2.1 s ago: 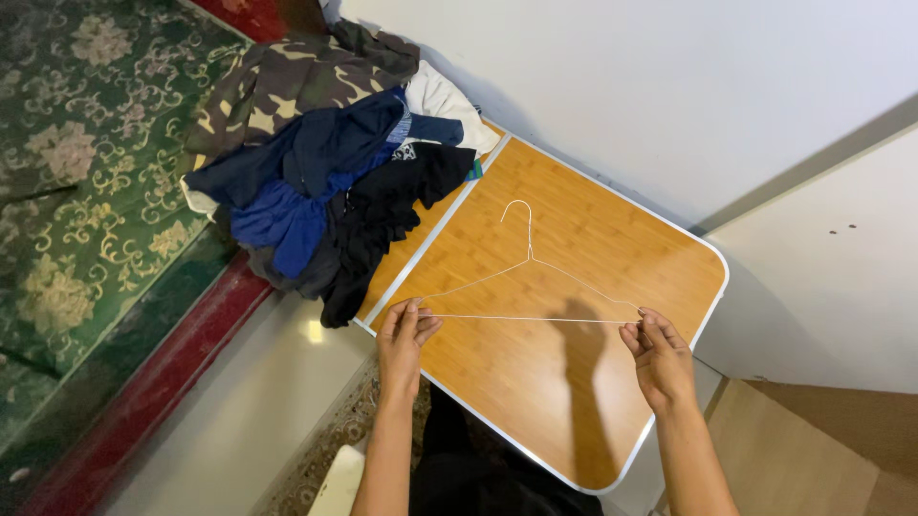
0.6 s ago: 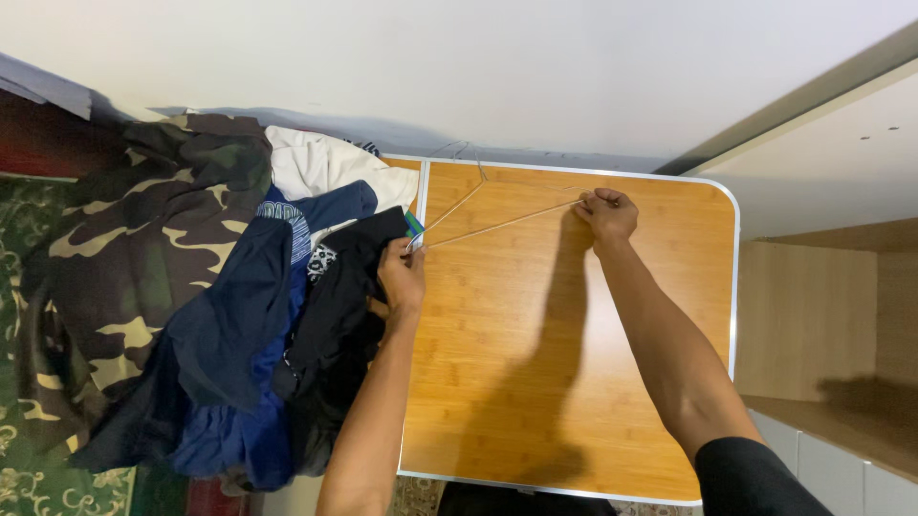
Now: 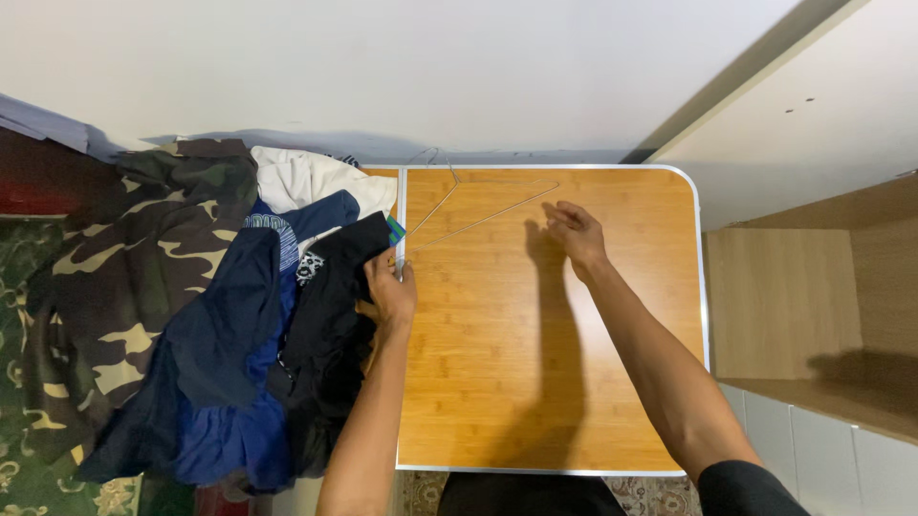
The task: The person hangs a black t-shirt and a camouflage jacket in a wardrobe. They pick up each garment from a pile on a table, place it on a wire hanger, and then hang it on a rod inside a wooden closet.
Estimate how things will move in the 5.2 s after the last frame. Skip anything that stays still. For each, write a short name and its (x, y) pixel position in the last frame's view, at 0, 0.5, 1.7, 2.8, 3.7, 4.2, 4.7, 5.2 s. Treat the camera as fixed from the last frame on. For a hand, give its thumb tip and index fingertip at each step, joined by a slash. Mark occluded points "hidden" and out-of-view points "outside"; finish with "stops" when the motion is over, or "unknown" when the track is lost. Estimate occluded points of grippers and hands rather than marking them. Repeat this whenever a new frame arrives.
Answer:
camouflage jacket: (141, 265) (141, 265) (141, 265) (141, 265) (136, 246) (10, 317) (157, 316) (481, 221)
left hand: (407, 263)/(394, 249) (454, 326)/(447, 315) outside (45, 477)/(6, 479) outside outside outside outside/(11, 453)
right hand: (552, 223)/(557, 205) (569, 303)/(567, 293) (470, 487)/(462, 479) (145, 446)/(133, 411) (152, 428)/(114, 405) (48, 444)/outside (142, 407)/(125, 381) (447, 328)/(461, 283)

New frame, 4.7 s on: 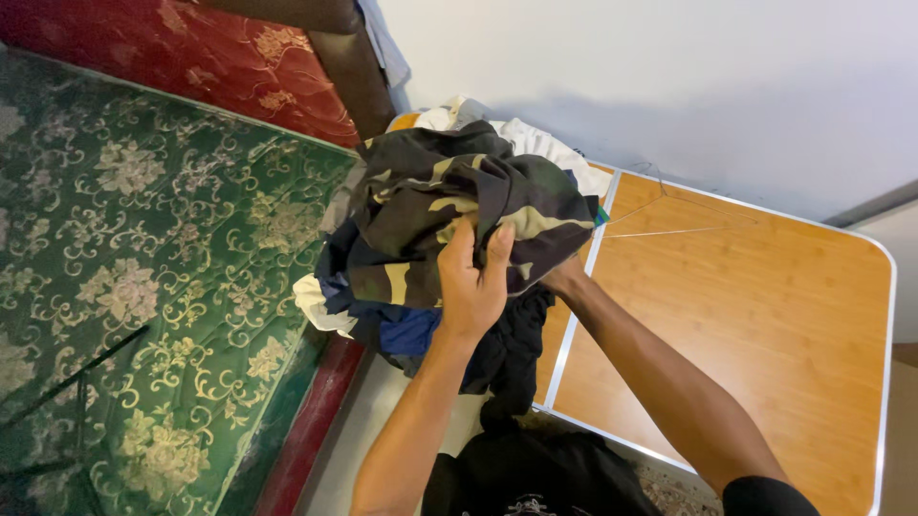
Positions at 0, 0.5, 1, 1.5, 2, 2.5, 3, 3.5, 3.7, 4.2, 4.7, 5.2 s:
camouflage jacket: (466, 208) (802, 221) (856, 356) (814, 365) (879, 379) (878, 387) (822, 362) (780, 323) (776, 316) (804, 321) (841, 334) (819, 332)
left hand: (508, 230)/(496, 216) (642, 245)/(600, 187) (797, 325)/(798, 297) (785, 323)/(766, 324) (880, 317)/(867, 304) (903, 319)/(881, 310) (735, 396)/(708, 377) (716, 240)/(726, 241) (758, 214)/(773, 225) (822, 279)/(814, 221) (738, 320)/(740, 304) (776, 286)/(773, 275)
right hand: (506, 244)/(506, 221) (859, 233)/(875, 208) (879, 347)/(865, 327) (857, 374)/(844, 360) (904, 460)/outside outside outside (851, 387)/(871, 347) (832, 404)/(849, 344) (856, 345)/(860, 330) outside outside

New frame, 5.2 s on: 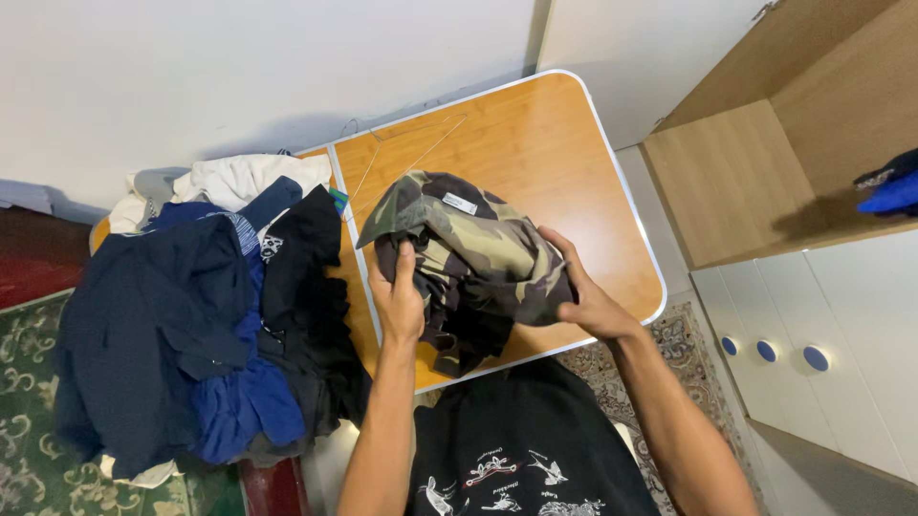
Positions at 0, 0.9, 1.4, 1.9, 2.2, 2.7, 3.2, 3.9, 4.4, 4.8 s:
camouflage jacket: (466, 261) (518, 257) (500, 227) (506, 228) (514, 232) (515, 245) (521, 266) (505, 270) (490, 278) (483, 275)
left hand: (408, 249)/(409, 235) (415, 258)/(409, 234) (396, 180)/(386, 172) (503, 294)/(478, 302) (470, 296)/(469, 303) (436, 292)/(434, 295) (429, 336)/(427, 334) (518, 332)/(502, 299) (493, 354)/(472, 323) (564, 235)/(526, 222)
right hand: (553, 309)/(542, 229) (610, 184)/(598, 134) (556, 134)/(571, 105) (591, 259)/(616, 245) (627, 254)/(629, 256) (639, 210)/(648, 209) (636, 303)/(641, 298) (528, 329)/(527, 294) (590, 290)/(607, 264) (567, 279)/(560, 260)

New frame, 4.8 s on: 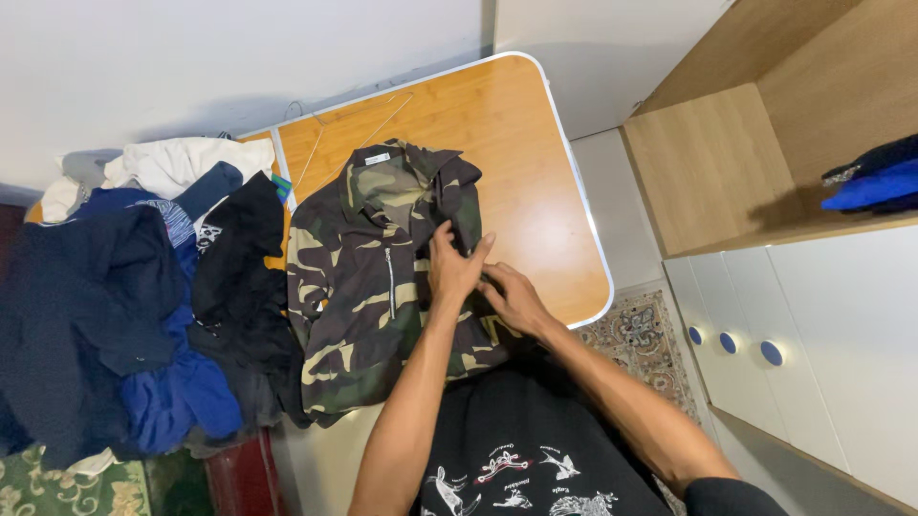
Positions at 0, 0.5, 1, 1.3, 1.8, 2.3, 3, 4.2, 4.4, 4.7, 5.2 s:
camouflage jacket: (399, 280) (401, 272) (404, 261) (414, 258) (423, 248) (425, 247) (439, 248) (443, 238) stops
left hand: (482, 239)/(446, 223) (446, 237)/(450, 233) (442, 196)/(414, 176) (464, 154)/(453, 161) (456, 141)/(444, 149) (461, 131)/(448, 138) (482, 182)/(475, 157) (494, 164)/(470, 138) (505, 208)/(485, 181) (488, 240)/(463, 212) (473, 263)/(441, 236)
right hand: (484, 285)/(479, 264) (478, 210)/(474, 198) (464, 184)/(472, 180) (468, 179)/(471, 179) (538, 237)/(532, 229) (584, 216)/(597, 198) (559, 205)/(564, 177) (535, 176)/(546, 143) (517, 198)/(522, 163) (524, 193)/(529, 156) (492, 240)/(493, 204)

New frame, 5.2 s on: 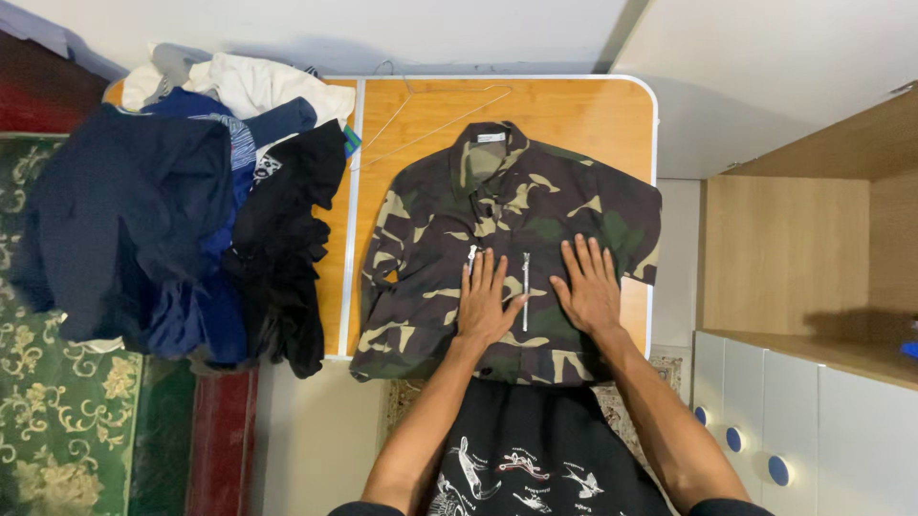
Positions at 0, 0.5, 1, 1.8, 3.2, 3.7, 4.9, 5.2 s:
left hand: (525, 294)/(501, 255) (379, 285)/(354, 279) (311, 248)/(310, 249) (436, 212)/(418, 182) (515, 247)/(514, 216) (526, 291)/(527, 261) (374, 328)/(369, 330) (358, 328)/(351, 331)
right hand: (552, 277)/(566, 241) (561, 281)/(578, 246) (426, 278)/(440, 240) (524, 216)/(545, 188) (549, 264)/(564, 227) (527, 287)/(537, 255) (616, 334)/(616, 342) (610, 342)/(629, 358)

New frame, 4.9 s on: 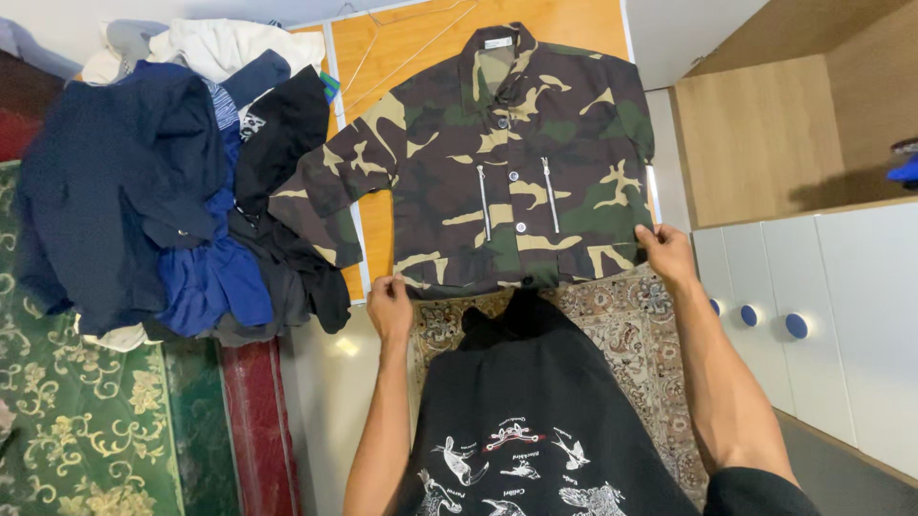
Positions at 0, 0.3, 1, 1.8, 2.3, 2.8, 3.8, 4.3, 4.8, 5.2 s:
left hand: (399, 276)/(394, 280) (383, 279)/(377, 285) (543, 241)/(535, 208) (544, 239)/(533, 204) (560, 194)/(542, 155) (457, 208)/(430, 178) (493, 217)/(469, 192) (507, 216)/(485, 182) (495, 221)/(490, 192) (495, 225)/(490, 193)
right hand: (637, 225)/(638, 235) (634, 234)/(654, 245) (548, 238)/(554, 204) (595, 188)/(607, 150) (576, 196)/(589, 158) (583, 197)/(593, 158) (556, 196)/(569, 160) (584, 188)/(609, 151) (499, 189)/(518, 181) (511, 193)/(519, 187)

